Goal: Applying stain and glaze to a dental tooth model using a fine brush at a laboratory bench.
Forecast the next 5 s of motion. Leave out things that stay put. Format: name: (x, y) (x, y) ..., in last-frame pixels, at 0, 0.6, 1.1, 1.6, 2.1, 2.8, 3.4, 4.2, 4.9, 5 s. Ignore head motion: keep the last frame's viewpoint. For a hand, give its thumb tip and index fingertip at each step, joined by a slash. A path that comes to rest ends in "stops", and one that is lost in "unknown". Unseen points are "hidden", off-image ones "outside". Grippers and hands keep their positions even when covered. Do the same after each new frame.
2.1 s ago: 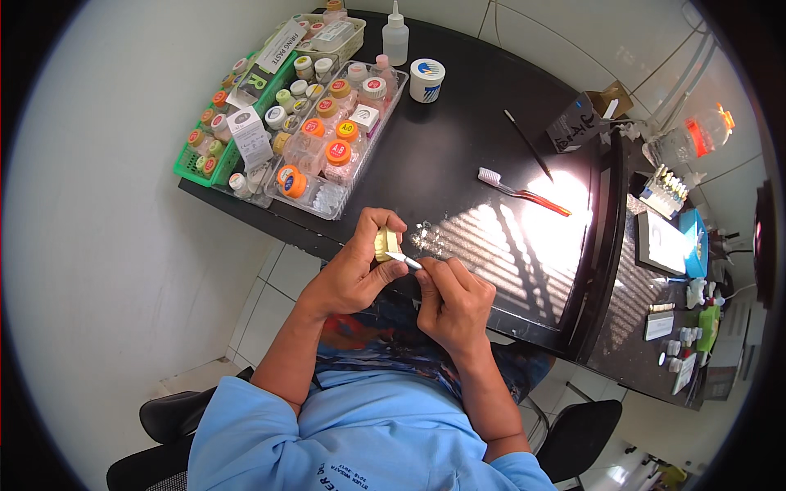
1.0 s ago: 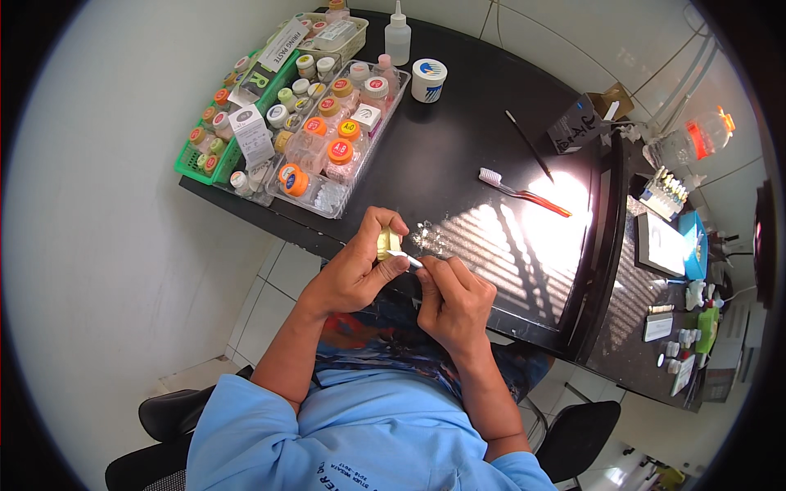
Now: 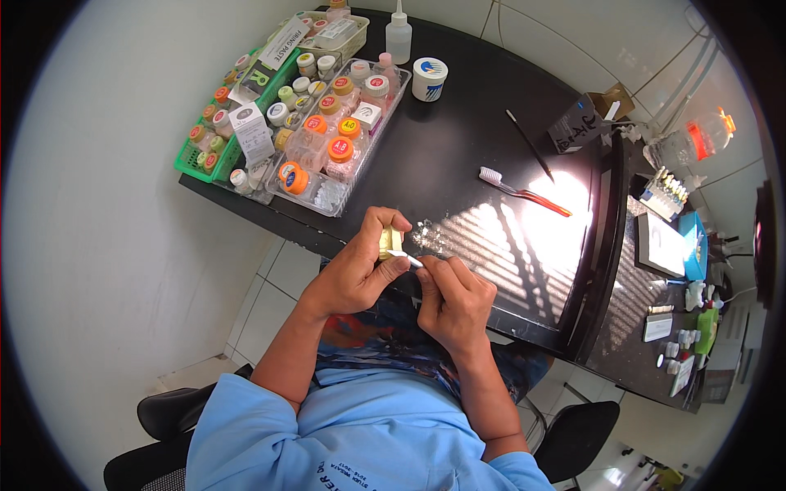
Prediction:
left hand: (410, 260)/(402, 224) (409, 259)/(402, 225) (408, 260)/(401, 229) (410, 259)/(403, 227) (409, 261)/(403, 232) (410, 260)/(404, 232) (410, 259)/(404, 233) (409, 263)/(405, 244) stops

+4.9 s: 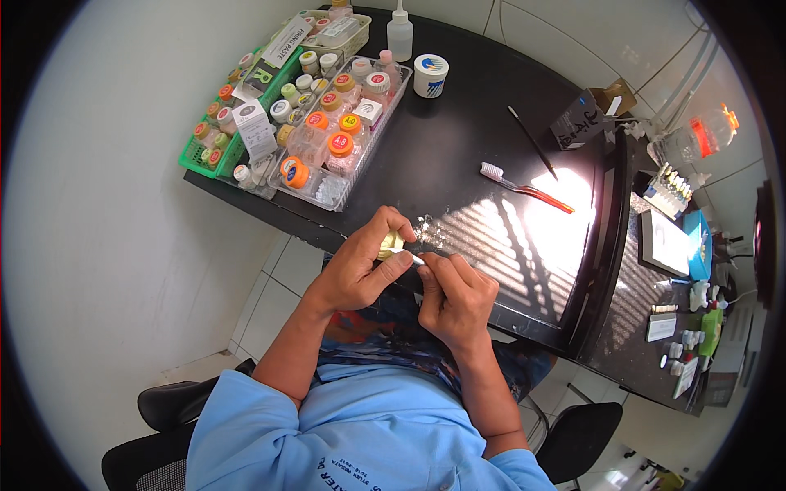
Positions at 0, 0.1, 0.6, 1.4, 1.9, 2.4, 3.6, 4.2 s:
yellow dental model: (391, 244) (390, 246) (391, 245) (395, 245) (395, 228) (400, 227) (404, 237) (410, 236)
thin metal carving knife: (418, 259) (418, 258) (419, 261) (422, 256) (453, 236) (453, 236) (455, 249) (443, 252)
left hand: (408, 258)/(406, 240) (409, 257)/(407, 239) (411, 259)/(408, 240) (415, 262)/(412, 237) (413, 254)/(422, 209) (415, 251)/(427, 212) (424, 267)/(431, 222) (430, 262)/(434, 222)
right hand: (421, 267)/(424, 259) (422, 267)/(425, 258) (423, 268)/(426, 258) (426, 264)/(428, 254) (459, 247)/(458, 228) (456, 248)/(455, 228) (452, 255)/(455, 242) (446, 259)/(447, 247)

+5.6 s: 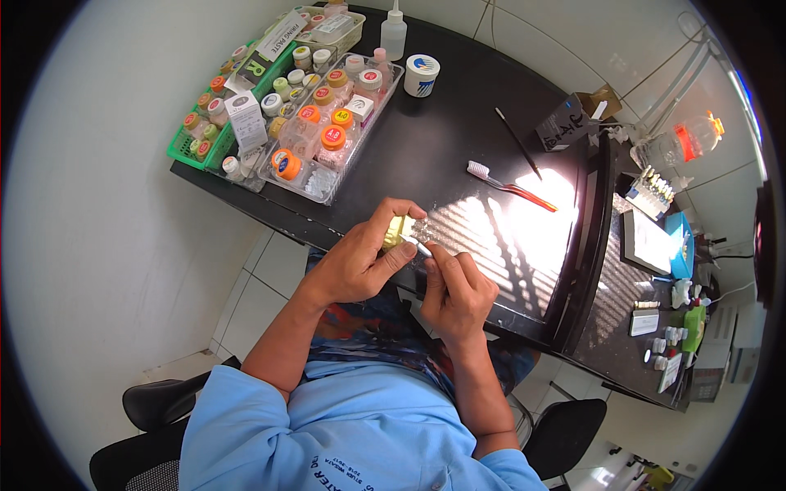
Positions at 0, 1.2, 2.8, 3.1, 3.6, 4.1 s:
left hand: (415, 246)/(416, 213) (415, 252)/(417, 219) (414, 255)/(418, 223) stops

